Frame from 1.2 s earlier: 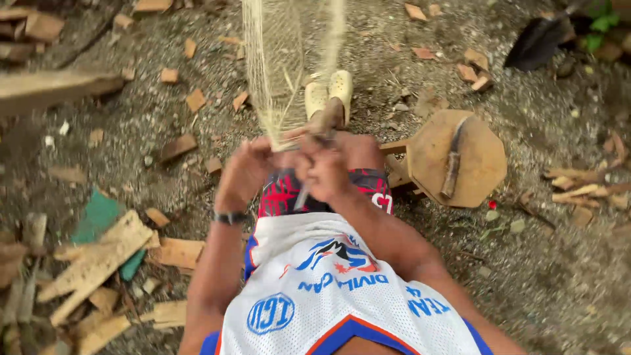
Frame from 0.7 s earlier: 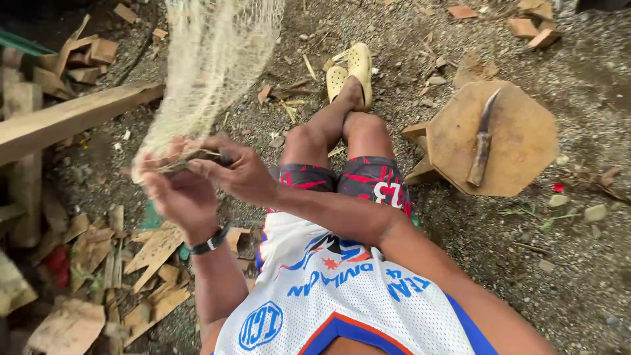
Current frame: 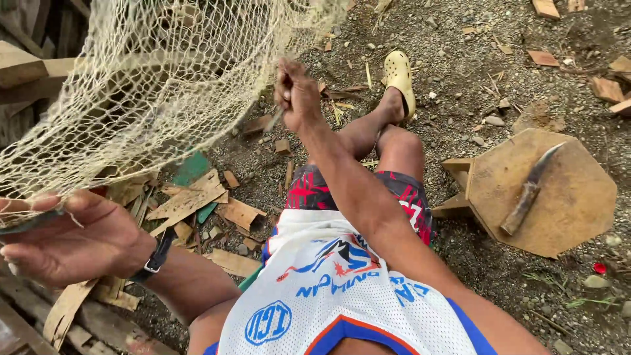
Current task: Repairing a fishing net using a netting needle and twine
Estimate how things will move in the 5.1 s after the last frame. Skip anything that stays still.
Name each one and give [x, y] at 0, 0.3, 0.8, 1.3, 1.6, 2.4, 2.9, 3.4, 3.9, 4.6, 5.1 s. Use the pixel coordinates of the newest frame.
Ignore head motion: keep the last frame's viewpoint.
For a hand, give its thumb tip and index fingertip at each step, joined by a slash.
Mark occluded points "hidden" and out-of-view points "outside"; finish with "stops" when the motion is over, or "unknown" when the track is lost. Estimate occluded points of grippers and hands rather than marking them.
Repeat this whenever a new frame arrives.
cream fishing net: [168, 89] [178, 77] [270, 79] [282, 66] [295, 59] [326, 73] [317, 71] [293, 58] [295, 47] [308, 35] [301, 21]
slim grey netting needle: [279, 111] [342, 110] [393, 158] [421, 145] [421, 149] [374, 127] [347, 114] [370, 127] [375, 127] [369, 140] [339, 155]
small dark mesh gauge: [30, 223] [34, 170] [100, 143] [151, 122] [180, 110] hidden hidden hidden [220, 108] [238, 102] [224, 99]
left hand: [18, 244]/[1, 208] [15, 184]/[7, 154] [162, 103]/[170, 98] [164, 88]/[171, 80] [175, 90]/[184, 79] [252, 198]/[277, 161] [254, 160]/[266, 141] [201, 103]/[197, 80] [200, 96]/[200, 81] [233, 104]/[219, 76] [218, 101]/[206, 77]
right hand: [286, 62]/[285, 73] [351, 70]/[352, 84] [402, 133]/[410, 134] [446, 120]/[443, 119] [452, 125]/[444, 124] [381, 81]/[365, 79] [380, 67]/[357, 51] [416, 82]/[396, 73] [422, 83]/[397, 67] [408, 97]/[386, 90] [372, 114]/[352, 108]

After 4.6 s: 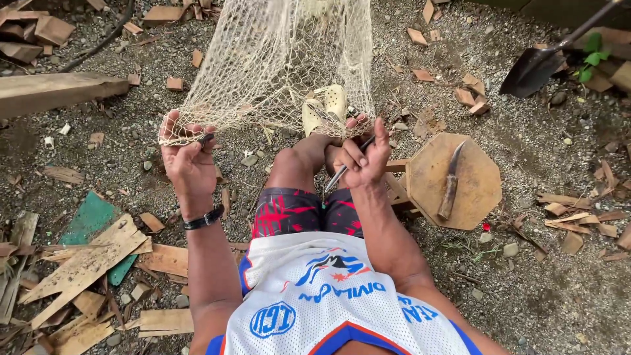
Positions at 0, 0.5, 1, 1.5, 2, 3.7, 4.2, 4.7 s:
cream fishing net: [281, 69] [272, 55] [273, 45] [286, 26] [231, 36] [179, 81] [232, 96] [205, 77]
slim grey netting needle: [350, 163] [330, 182] [302, 183] [255, 156] [259, 143] [360, 133] [386, 134] [371, 183]
small dark mesh gauge: [202, 140] [180, 138] hidden hidden hidden hidden hidden hidden
left hand: [197, 143]/[173, 113] [176, 141]/[151, 114] [204, 138]/[205, 123] [250, 131]/[239, 121] [149, 156]/[129, 138] unknown
right hand: [379, 121]/[361, 116] [353, 139]/[337, 136] [282, 168]/[286, 195] [222, 147]/[233, 175] [235, 148]/[248, 168] [367, 103]/[359, 102] [397, 103]/[392, 102] [352, 165]/[359, 176]

